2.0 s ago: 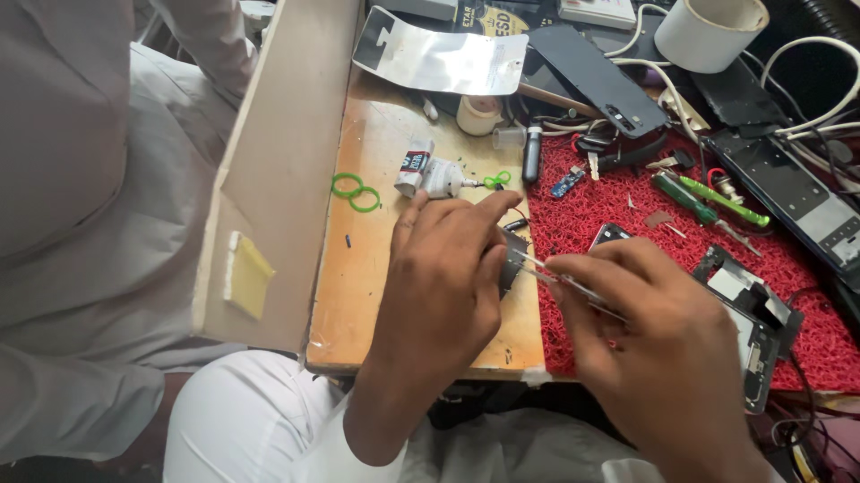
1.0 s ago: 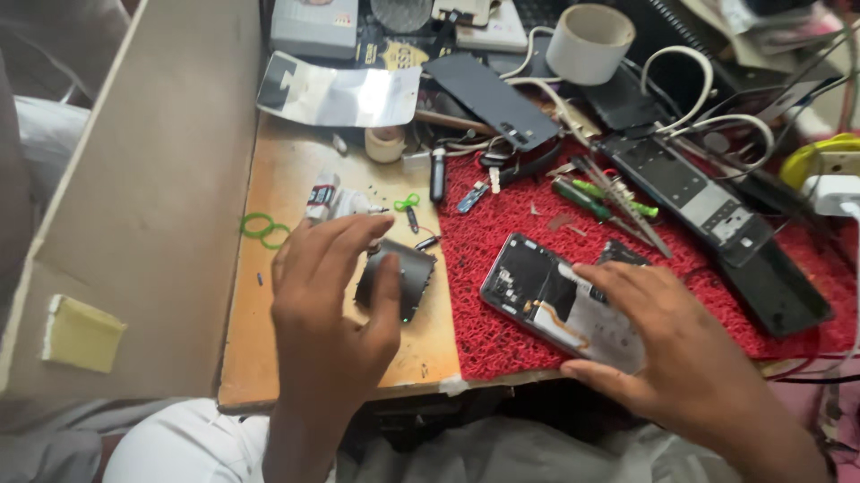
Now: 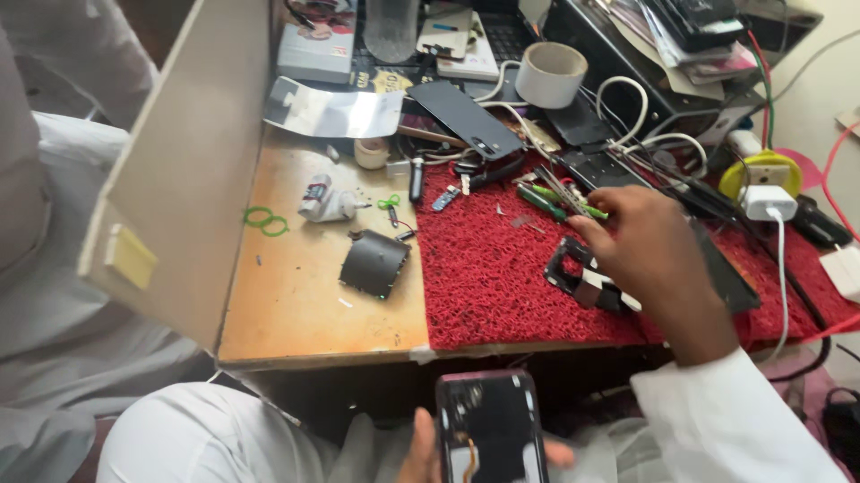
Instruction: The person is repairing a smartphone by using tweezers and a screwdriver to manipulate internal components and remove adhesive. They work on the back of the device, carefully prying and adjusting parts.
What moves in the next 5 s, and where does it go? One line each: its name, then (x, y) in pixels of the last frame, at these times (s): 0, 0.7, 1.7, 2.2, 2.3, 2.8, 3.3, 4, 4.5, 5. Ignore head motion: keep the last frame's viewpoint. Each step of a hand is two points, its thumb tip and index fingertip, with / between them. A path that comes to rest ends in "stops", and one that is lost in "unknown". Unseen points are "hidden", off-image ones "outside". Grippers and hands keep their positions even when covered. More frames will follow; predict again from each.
red smartphone with exposed battery: (492, 443) (471, 464) (412, 478) (405, 470) (415, 463) (431, 444) (439, 480) outside outside outside
metal tweezers: (570, 196) outside outside outside (659, 444) outside outside outside stops
small shiny square of adhesive film: hidden hidden hidden outside (595, 398) (572, 188) (572, 188) (572, 188) hidden hidden
left hand: (429, 390)/(529, 383) (426, 431)/(524, 421) (356, 436)/(435, 426) (357, 437)/(427, 425) (369, 439)/(436, 429) (412, 441)/(455, 419) outside/(483, 462) outside/(467, 475) outside outside/(471, 481)
right hand: (570, 217)/(591, 195) outside outside outside (610, 432)/(610, 413) (650, 345)/(646, 328) outside outside outside outside

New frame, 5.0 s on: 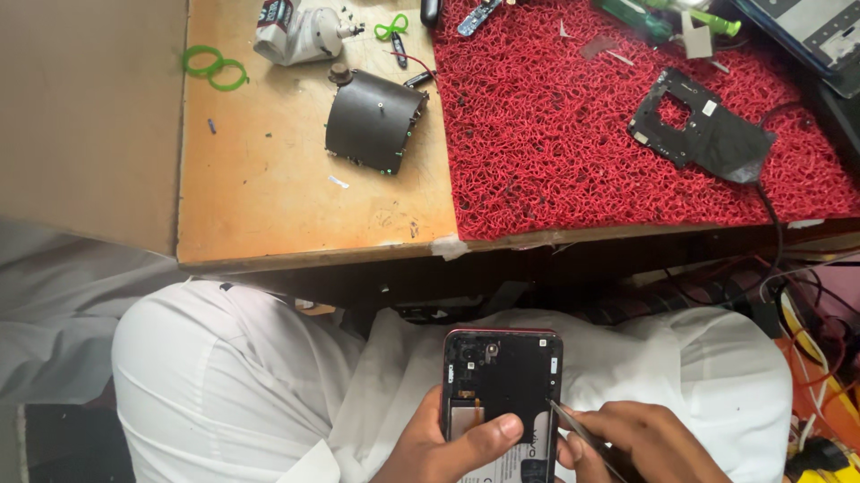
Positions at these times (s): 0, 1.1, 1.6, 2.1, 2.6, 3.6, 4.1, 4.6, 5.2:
red smartphone with exposed battery: (501, 421) (521, 431) (518, 438) (522, 435) (515, 433) (517, 440) (524, 441) (538, 444) (548, 443)
metal tweezers: (591, 441) (621, 462) (622, 466) (633, 462) outside (641, 388) (643, 466) (652, 464) hidden
left hand: (506, 425)/(519, 388) (522, 436)/(538, 404) (519, 428)/(538, 402) (521, 429)/(541, 401) (504, 466)/(551, 383) (509, 399)/(551, 379) (512, 422)/(556, 391) (518, 439)/(540, 400) (525, 455)/(556, 404)
right hand: (573, 431)/(580, 411) (612, 477)/(609, 442) outside/(611, 445) outside/(625, 440) outside/(629, 471) (623, 401)/(613, 371) (616, 479)/(602, 427) (647, 479)/(634, 438) outside/(562, 412)

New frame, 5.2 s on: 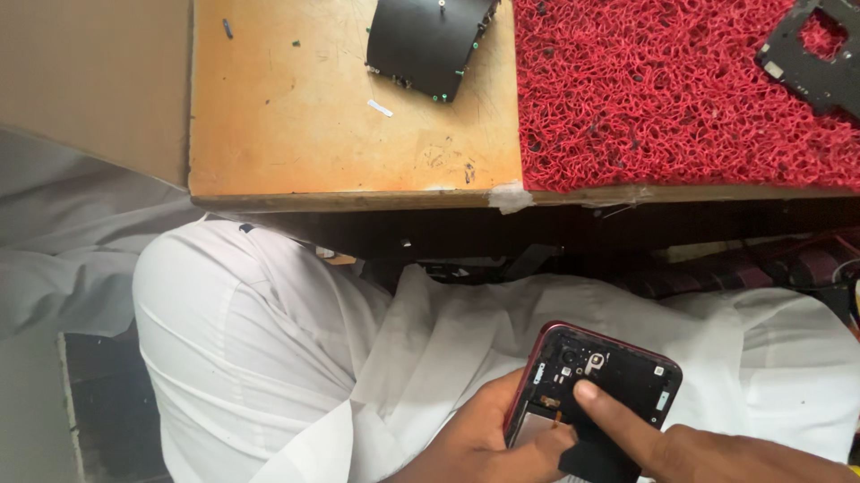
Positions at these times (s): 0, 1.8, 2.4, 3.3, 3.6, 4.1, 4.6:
red smartphone with exposed battery: (587, 423) (581, 445) (581, 445) (580, 445) (579, 443) (569, 443) (559, 428)
metal tweezers: hidden hidden hidden (673, 467) (671, 467) (667, 459) (701, 433)
left hand: (562, 434)/(597, 381) (549, 437)/(568, 399) (549, 439)/(561, 395) (574, 442)/(614, 393) (574, 453)/(611, 392) (570, 451)/(604, 382) (548, 439)/(577, 373)
right hand: (637, 471)/(590, 383) outside outside outside/(698, 461) outside/(675, 436) (673, 480)/(673, 428) (689, 434)/(690, 387)

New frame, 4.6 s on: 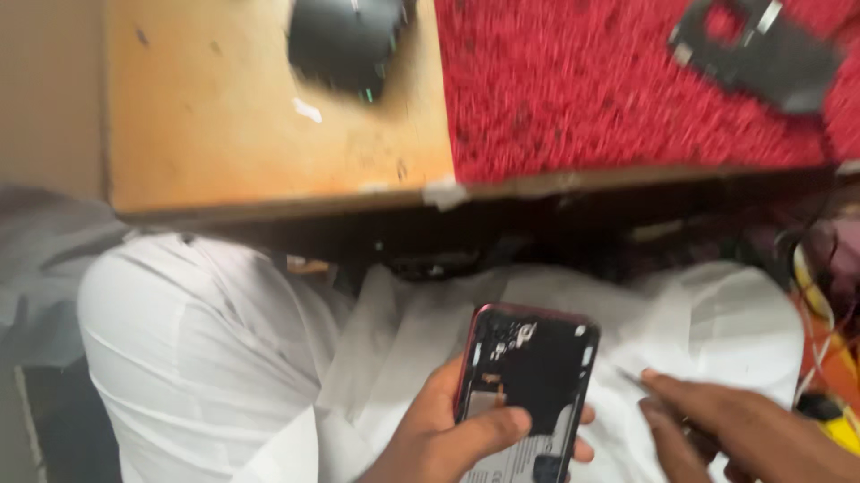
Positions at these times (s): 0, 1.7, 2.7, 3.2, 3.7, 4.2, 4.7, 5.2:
red smartphone with exposed battery: (524, 413) (534, 152) (581, 58) (573, 61) (620, 72) (627, 74) (619, 74) (619, 74)
metal tweezers: (665, 407) outside outside outside stops
left hand: (513, 426)/(540, 358) (494, 74)/(568, 52) (522, 79)/(492, 4) (510, 119)/(464, 13) (575, 94)/(477, 45) (625, 74)/(563, 27) outside outside
right hand: (654, 409)/(652, 363) outside (718, 100)/(725, 24) (761, 74)/(794, 20) outside outside outside outside

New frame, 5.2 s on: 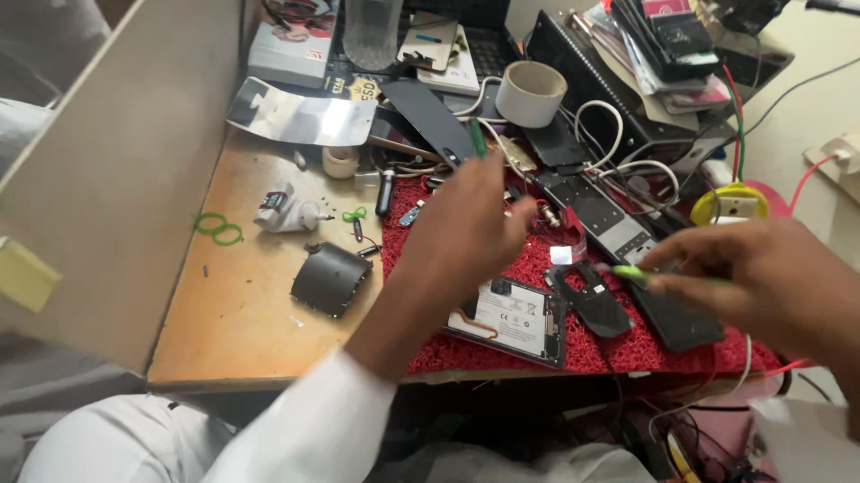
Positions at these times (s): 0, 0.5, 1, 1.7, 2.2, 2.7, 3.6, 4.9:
slim lime-green precision screwdriver: (658, 276) (628, 347) (619, 349) (591, 347) (605, 330) (602, 333) (644, 295) (577, 347)
screwdriver with dark green handle: (480, 142) (490, 157) stops
left hand: (530, 209)/(499, 171) (521, 375)/(523, 317) (496, 388)/(531, 341) (496, 388)/(530, 340) (500, 395)/(531, 342) (503, 402)/(529, 342) (403, 293)/(397, 297) (518, 369)/(519, 345)
right hand: (658, 296)/(648, 280) (614, 360)/(623, 359) (601, 347)/(641, 380) (591, 361)/(573, 318) (581, 349)/(585, 321) (599, 357)/(588, 322) (666, 283)/(674, 272) (570, 358)/(594, 355)

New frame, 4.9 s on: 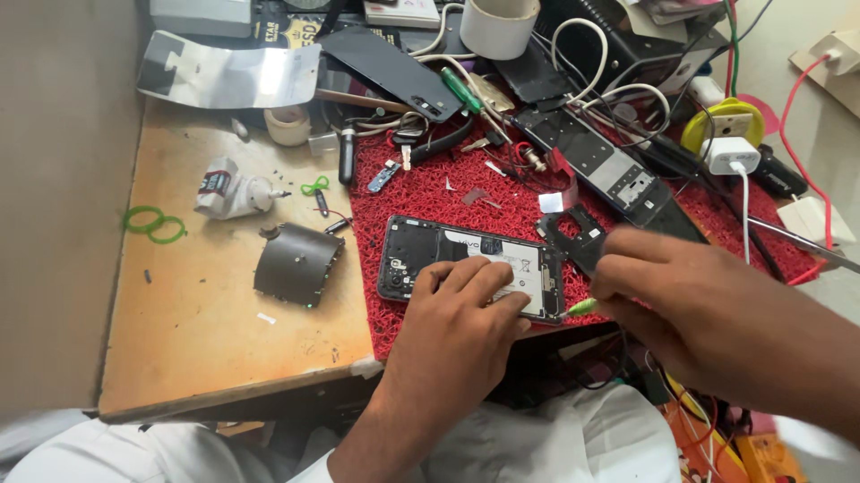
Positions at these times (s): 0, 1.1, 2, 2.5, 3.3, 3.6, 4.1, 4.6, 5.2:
red smartphone with exposed battery: (470, 270) (447, 262) stops
slim lime-green precision screwdriver: (594, 303) (590, 263) (581, 232) (609, 252) (599, 247) (601, 246) (668, 233) (755, 313) (643, 251)
left hand: (524, 329)/(523, 303) (502, 301)/(504, 271) (496, 311)/(500, 272) (502, 309)/(499, 273) (503, 309)/(499, 274) (503, 308)/(498, 272) (521, 292)/(522, 290) (534, 294)/(539, 289) (316, 272)/(299, 263)
right hand: (584, 314)/(607, 306) (583, 262)/(611, 280) (542, 223)/(524, 201) (589, 266)/(591, 226) (590, 265)/(582, 236) (583, 269)/(583, 225) (652, 226)/(644, 211) (753, 302)/(758, 276) (636, 254)/(634, 224)

